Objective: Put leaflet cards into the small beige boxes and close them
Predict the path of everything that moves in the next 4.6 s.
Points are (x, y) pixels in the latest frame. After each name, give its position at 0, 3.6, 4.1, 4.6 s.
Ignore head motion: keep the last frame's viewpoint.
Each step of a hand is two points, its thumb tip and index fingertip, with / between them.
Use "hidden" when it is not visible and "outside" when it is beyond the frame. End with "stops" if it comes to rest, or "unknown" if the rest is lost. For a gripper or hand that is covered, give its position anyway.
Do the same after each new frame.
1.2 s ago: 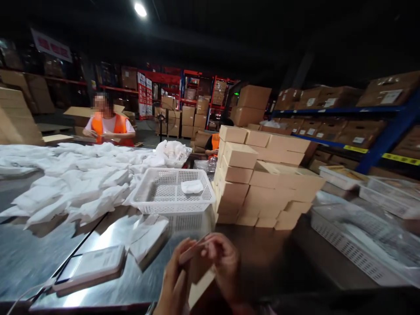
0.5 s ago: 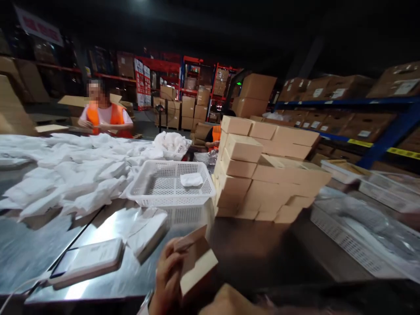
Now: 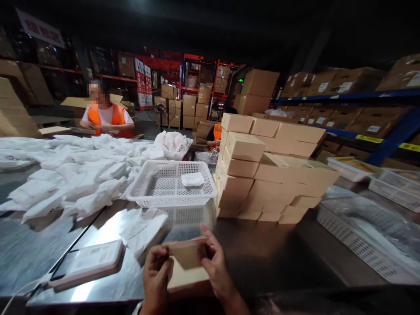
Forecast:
small beige box: (187, 270) (279, 152) stops
white fabric pouch: (146, 231) (169, 233) (168, 226) (167, 220)
left hand: (170, 254)/(166, 254) (160, 260)/(169, 249) unknown
right hand: (197, 256)/(201, 227) (213, 197)/(216, 184) (192, 183)/(190, 185) unknown

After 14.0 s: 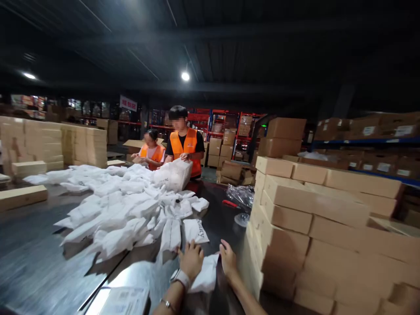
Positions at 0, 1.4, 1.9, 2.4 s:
white fabric pouch: (205, 274) (203, 263) stops
left hand: (201, 252)/(200, 249) (197, 250)/(194, 242) (195, 251)/(196, 240) (192, 250)/(190, 240)
right hand: (221, 243)/(218, 239) (190, 214)/(193, 208) (104, 248)/(104, 238) (201, 210)/(205, 207)

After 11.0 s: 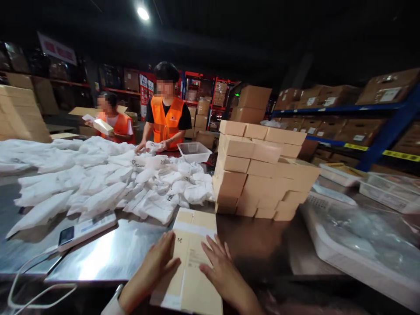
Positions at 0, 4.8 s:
stack of flat beige box blanks: (190, 260) (191, 218)
right hand: (199, 262)/(200, 242) (208, 277)/(212, 241)

